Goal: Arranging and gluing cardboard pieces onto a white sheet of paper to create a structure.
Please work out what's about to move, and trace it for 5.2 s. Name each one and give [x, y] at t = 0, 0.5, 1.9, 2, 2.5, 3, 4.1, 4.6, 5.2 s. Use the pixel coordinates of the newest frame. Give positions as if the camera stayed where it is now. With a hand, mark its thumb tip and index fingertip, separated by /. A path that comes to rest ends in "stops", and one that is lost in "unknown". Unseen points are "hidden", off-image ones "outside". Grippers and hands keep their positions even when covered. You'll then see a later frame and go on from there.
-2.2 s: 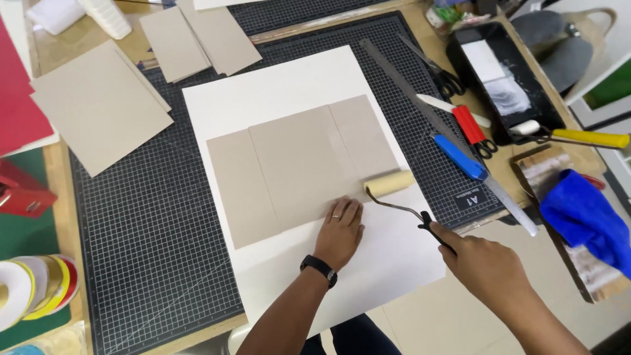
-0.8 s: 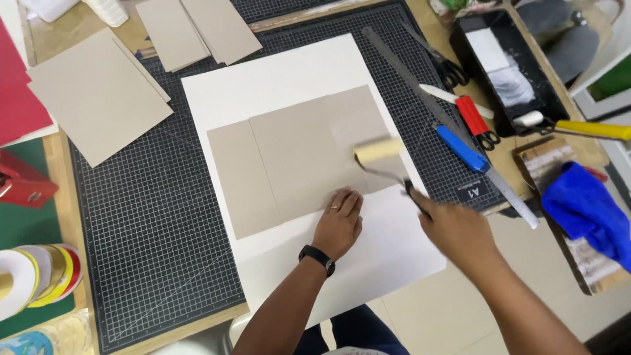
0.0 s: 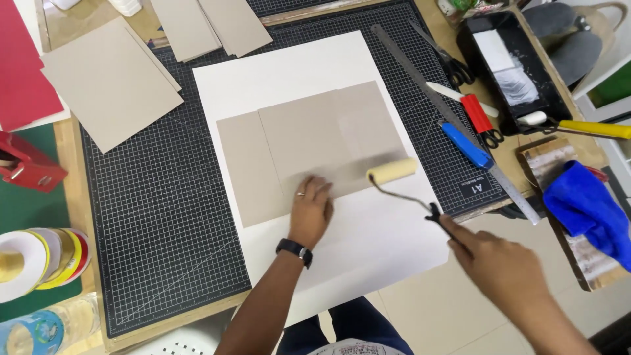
paint roller with black handle: [392, 171] [362, 151] [362, 181] [361, 178] [311, 114] [302, 104] [530, 80] [523, 48] [556, 75]
left hand: [326, 198]/[331, 185] [322, 198]/[318, 183] [322, 200]/[319, 185] [315, 199]/[312, 185] [304, 205]/[300, 186] [303, 204]/[299, 188] [298, 207]/[292, 188] [292, 208]/[286, 189] [530, 160]/[541, 136]
right hand: [452, 250]/[446, 219] [406, 220]/[400, 200] [414, 247]/[409, 227] [417, 250]/[413, 230] [344, 174]/[340, 157] [333, 159]/[329, 144] [582, 113]/[573, 103] [568, 75]/[558, 68] [610, 89]/[592, 84]

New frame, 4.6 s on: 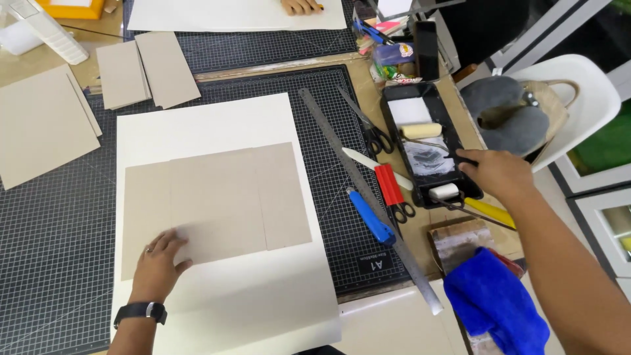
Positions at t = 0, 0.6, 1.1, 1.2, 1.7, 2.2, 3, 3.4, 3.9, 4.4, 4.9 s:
paint roller with black handle: [421, 130] [445, 163] [433, 136] [440, 140] [438, 152] [440, 162] [173, 193] [114, 183] [103, 179] [82, 189] [66, 197]
left hand: [188, 262]/[185, 241] [424, 247]/[436, 222] [426, 229]/[441, 209] [426, 230]/[440, 209] [428, 227]/[442, 212] [429, 228]/[440, 215] [197, 273]/[192, 251] [179, 289]/[176, 261] [171, 293]/[176, 267] [176, 302]/[176, 266] [178, 302]/[177, 267]
right hand: [460, 164]/[458, 153] [492, 187]/[483, 177] [476, 173]/[471, 162] [483, 174]/[479, 161] [480, 175]/[475, 166] [487, 182]/[487, 179] [235, 262]/[228, 234] [137, 250]/[151, 230] [123, 248]/[135, 223] [97, 259]/[113, 230] [81, 276]/[99, 244]

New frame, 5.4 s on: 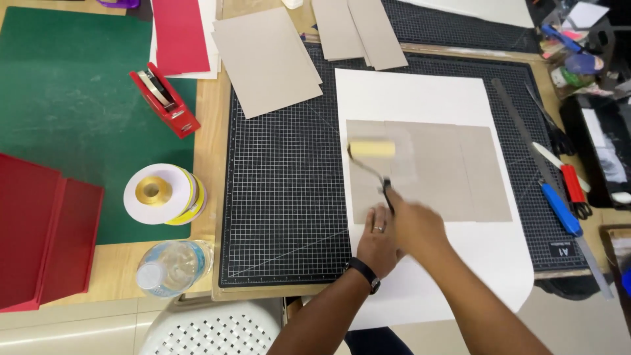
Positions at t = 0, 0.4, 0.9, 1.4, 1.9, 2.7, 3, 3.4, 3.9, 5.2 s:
paint roller with black handle: [372, 149] [371, 134] [369, 120] [408, 169] [406, 136] [400, 123] [427, 170] [439, 134] [442, 175] [432, 136]
left hand: [406, 249]/[399, 221] [409, 251]/[400, 222] [408, 251]/[400, 221] [412, 248]/[403, 218] [409, 248]/[402, 221] [407, 248]/[401, 220] [406, 246]/[401, 217] [406, 247]/[400, 221] [407, 244]/[401, 218] [408, 218]/[400, 218]
right hand: [389, 217]/[388, 196] [387, 200]/[386, 180] [385, 183]/[386, 164] [438, 228]/[437, 206] [430, 195]/[426, 174] [417, 189]/[412, 166] [474, 234]/[465, 209] [460, 200]/[454, 177] [481, 239]/[474, 214] [519, 135]/[496, 128]

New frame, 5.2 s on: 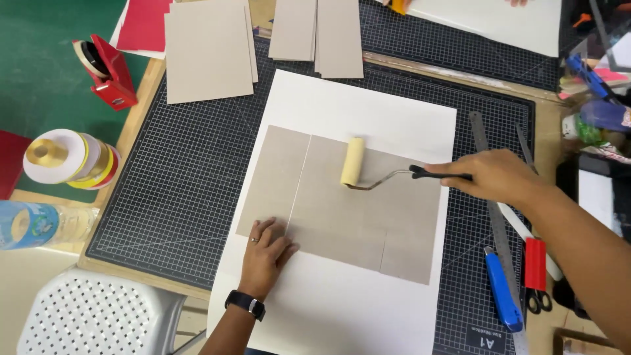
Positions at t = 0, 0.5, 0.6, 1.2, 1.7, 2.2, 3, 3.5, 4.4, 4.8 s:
paint roller with black handle: [353, 162] [303, 151] [294, 151] [295, 157] [454, 134] [483, 186] [398, 206] [328, 229] [304, 229] [315, 233]
left hand: [297, 246]/[291, 242] [300, 246]/[291, 244] [300, 246]/[290, 245] [297, 244]/[291, 244] [352, 259]/[355, 246] [385, 294]/[390, 275] [321, 273]/[326, 263] [251, 237]/[239, 223] stops
right hand: [451, 185]/[430, 170] [390, 167]/[374, 155] [380, 166]/[367, 155] [383, 184]/[365, 169] [505, 254]/[507, 234] [433, 279]/[441, 279] [459, 310]/[462, 279] [424, 276]/[398, 251] [408, 275]/[377, 253] [417, 281]/[388, 258]

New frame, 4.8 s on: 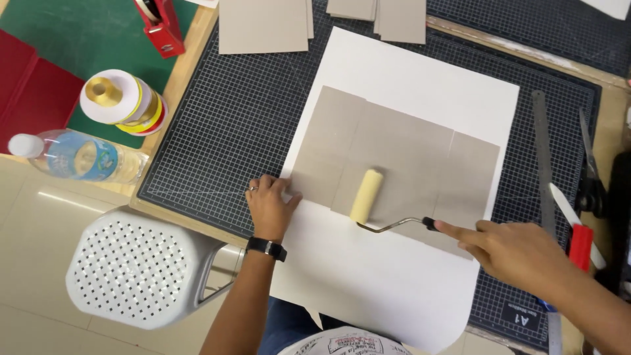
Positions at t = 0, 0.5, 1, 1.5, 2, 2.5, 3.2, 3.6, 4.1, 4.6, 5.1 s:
paint roller with black handle: [366, 196] [342, 189] [348, 192] [369, 200] [402, 210] [311, 173] [318, 181] [308, 176] [309, 149] [315, 146] [310, 170]
left hand: [299, 196]/[287, 184] [297, 191]/[287, 184] [297, 192]/[288, 184] [296, 191]/[287, 184] [296, 192]/[288, 183] [285, 192]/[283, 187] [274, 196]/[273, 189] [277, 204]/[271, 188] [277, 207]/[273, 196] [286, 209]/[288, 202] [279, 216]/[279, 201]
right hand: [471, 249]/[441, 226] [439, 239]/[414, 214] [448, 242]/[420, 218] [482, 249]/[448, 228] [507, 270]/[482, 240] [398, 210]/[379, 197] [408, 218]/[390, 205] [397, 215]/[378, 201] [402, 219]/[385, 194] [319, 236]/[326, 212] [292, 262]/[309, 236]

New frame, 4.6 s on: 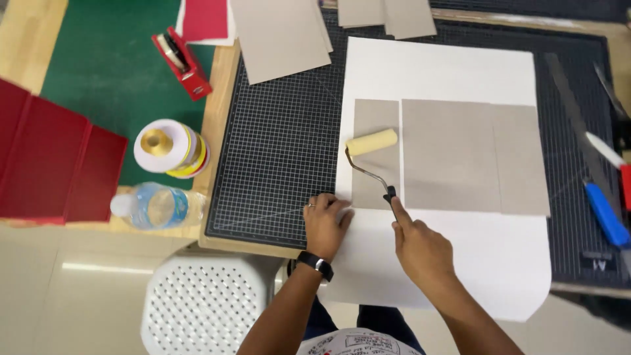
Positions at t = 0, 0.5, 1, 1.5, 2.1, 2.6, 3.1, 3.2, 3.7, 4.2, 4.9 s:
paint roller with black handle: [372, 143] [371, 166] [372, 204] [370, 201] [365, 149] [368, 210] [366, 194] [366, 198] [363, 192] [362, 126] [365, 103]
left hand: [349, 210]/[348, 204] [345, 219]/[341, 204] [345, 220]/[340, 206] [345, 221]/[339, 208] [343, 222]/[335, 209] [346, 224]/[338, 207] [346, 223]/[337, 207] stops
right hand: [399, 225]/[396, 203] [380, 256]/[386, 228] [381, 299]/[387, 268] [377, 295]/[385, 265] [365, 227]/[373, 206] [371, 305]/[380, 273] [374, 285]/[380, 256] [372, 292]/[379, 262] [372, 277]/[379, 249] [361, 200]/[369, 180] [367, 169]/[373, 152]

